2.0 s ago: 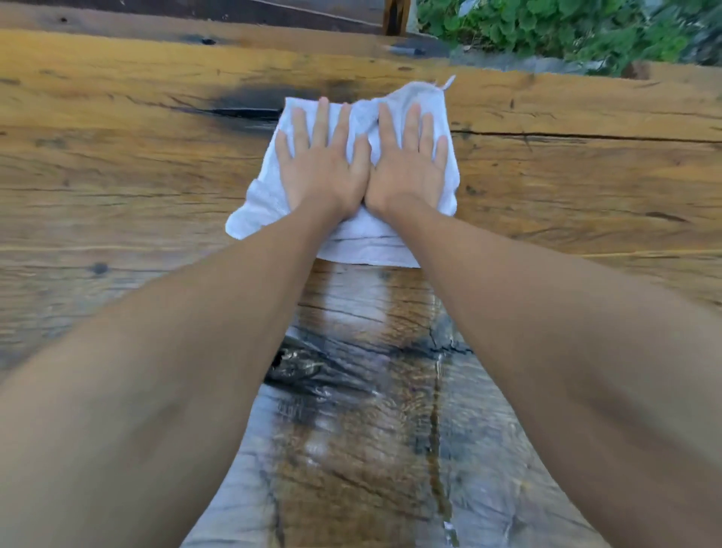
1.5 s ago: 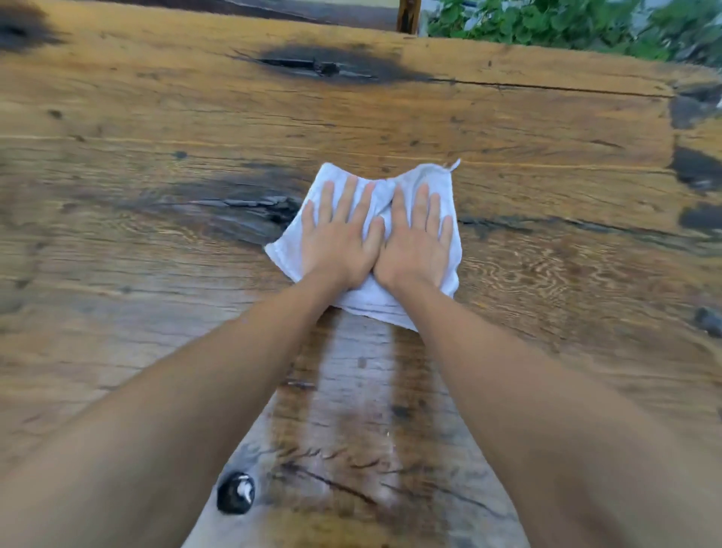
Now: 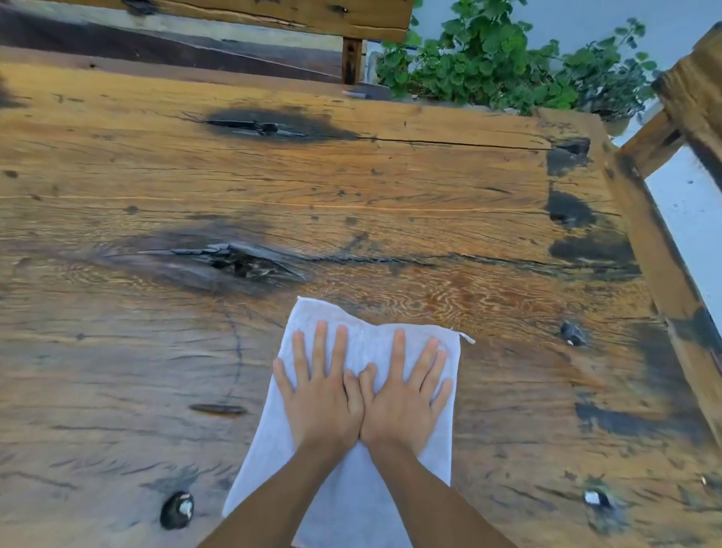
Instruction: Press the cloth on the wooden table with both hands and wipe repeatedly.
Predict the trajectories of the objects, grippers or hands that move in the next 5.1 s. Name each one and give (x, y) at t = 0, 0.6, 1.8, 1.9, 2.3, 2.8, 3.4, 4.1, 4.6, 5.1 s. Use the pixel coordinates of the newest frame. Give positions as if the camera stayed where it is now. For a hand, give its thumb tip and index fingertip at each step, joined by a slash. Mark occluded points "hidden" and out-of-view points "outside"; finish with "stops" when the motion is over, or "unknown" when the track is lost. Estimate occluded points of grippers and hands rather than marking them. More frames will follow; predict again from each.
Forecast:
white cloth: (361, 424) (385, 236) (395, 159) (396, 173) (409, 254) (468, 478) (491, 501) (478, 260) (469, 170) (467, 156)
left hand: (345, 373)/(336, 331) (378, 192)/(371, 166) (392, 140)/(383, 118) (395, 152)/(386, 129) (409, 236)/(395, 210) (462, 456)/(443, 406) (471, 446)/(452, 399) (468, 213)/(455, 186) (466, 124)/(451, 106) (473, 126)/(461, 108)
right hand: (372, 368)/(405, 337) (398, 194)/(422, 172) (407, 139)/(415, 121) (409, 151)/(418, 133) (421, 233)/(429, 209) (484, 441)/(498, 402) (490, 433)/(531, 400) (484, 212)/(507, 190) (482, 121)/(493, 107) (485, 126)/(491, 111)

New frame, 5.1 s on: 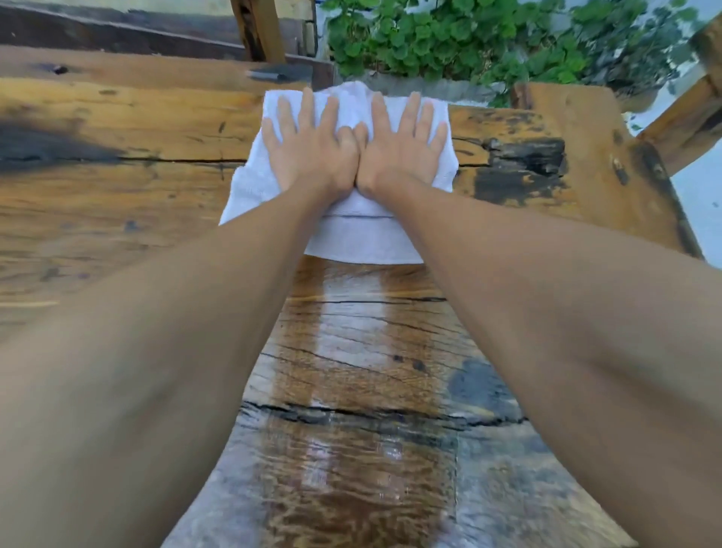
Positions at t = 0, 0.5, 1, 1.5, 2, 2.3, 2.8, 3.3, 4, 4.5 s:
white cloth: (347, 177) (377, 348) outside outside outside outside (490, 340) (475, 197) (490, 244) outside
left hand: (340, 126)/(328, 95) (364, 334)/(353, 275) outside outside outside outside (496, 254)/(467, 207) (496, 112)/(460, 88) (494, 223)/(477, 178) outside/(510, 527)
right hand: (368, 126)/(384, 96) (396, 321)/(411, 270) outside outside outside outside (513, 252)/(550, 210) (510, 107)/(516, 85) (511, 214)/(523, 175) outside/(587, 533)

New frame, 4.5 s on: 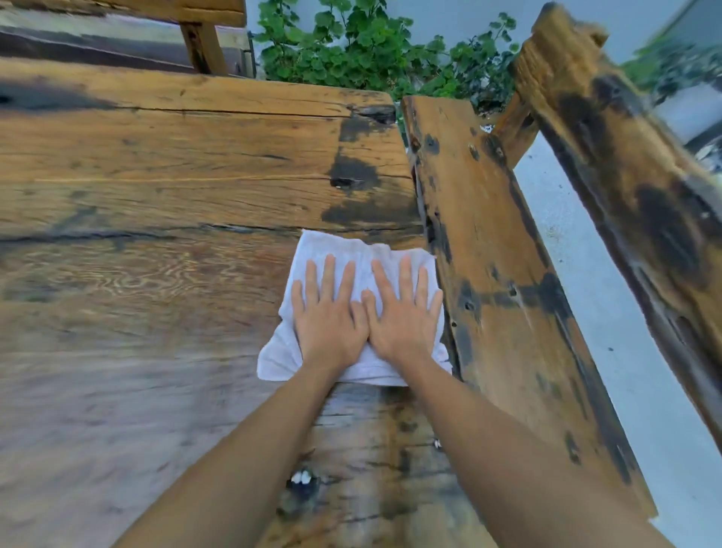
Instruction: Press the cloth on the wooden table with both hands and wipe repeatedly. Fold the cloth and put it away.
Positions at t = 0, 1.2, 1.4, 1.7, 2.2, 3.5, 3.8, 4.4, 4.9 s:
white cloth: (358, 311) (394, 512) (399, 509) (356, 460) (255, 251) (277, 445) (278, 446) (196, 459) (202, 458)
left hand: (355, 299)/(346, 263) (345, 417)/(332, 406) (333, 402)/(325, 409) (236, 324)/(220, 338) (60, 277)/(57, 261) (156, 400)/(154, 389) (129, 473)/(128, 466) (99, 487)/(118, 492) (130, 496)/(132, 502)
right hand: (369, 293)/(382, 261) (483, 461)/(488, 436) (507, 436)/(497, 431) (499, 328)/(479, 319) (462, 296)/(445, 298) (391, 401)/(409, 374) (369, 470)/(402, 461) (197, 477)/(249, 379) (263, 475)/(269, 478)

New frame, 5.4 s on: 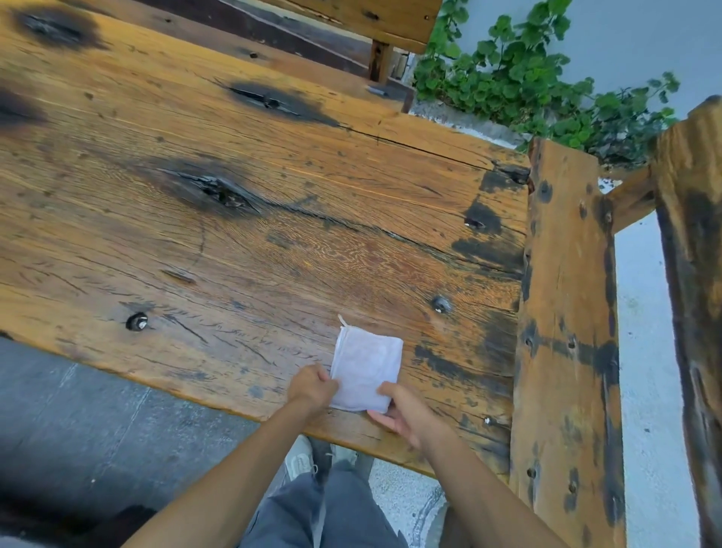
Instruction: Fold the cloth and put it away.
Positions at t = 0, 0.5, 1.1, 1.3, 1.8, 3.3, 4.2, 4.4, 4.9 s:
white cloth: (365, 368) (304, 347) outside outside outside outside outside outside outside
left hand: (335, 384)/(327, 388) (290, 386)/(305, 377) outside outside outside outside outside outside outside
right hand: (375, 392)/(375, 388) (303, 350)/(302, 343) outside outside outside outside outside outside outside

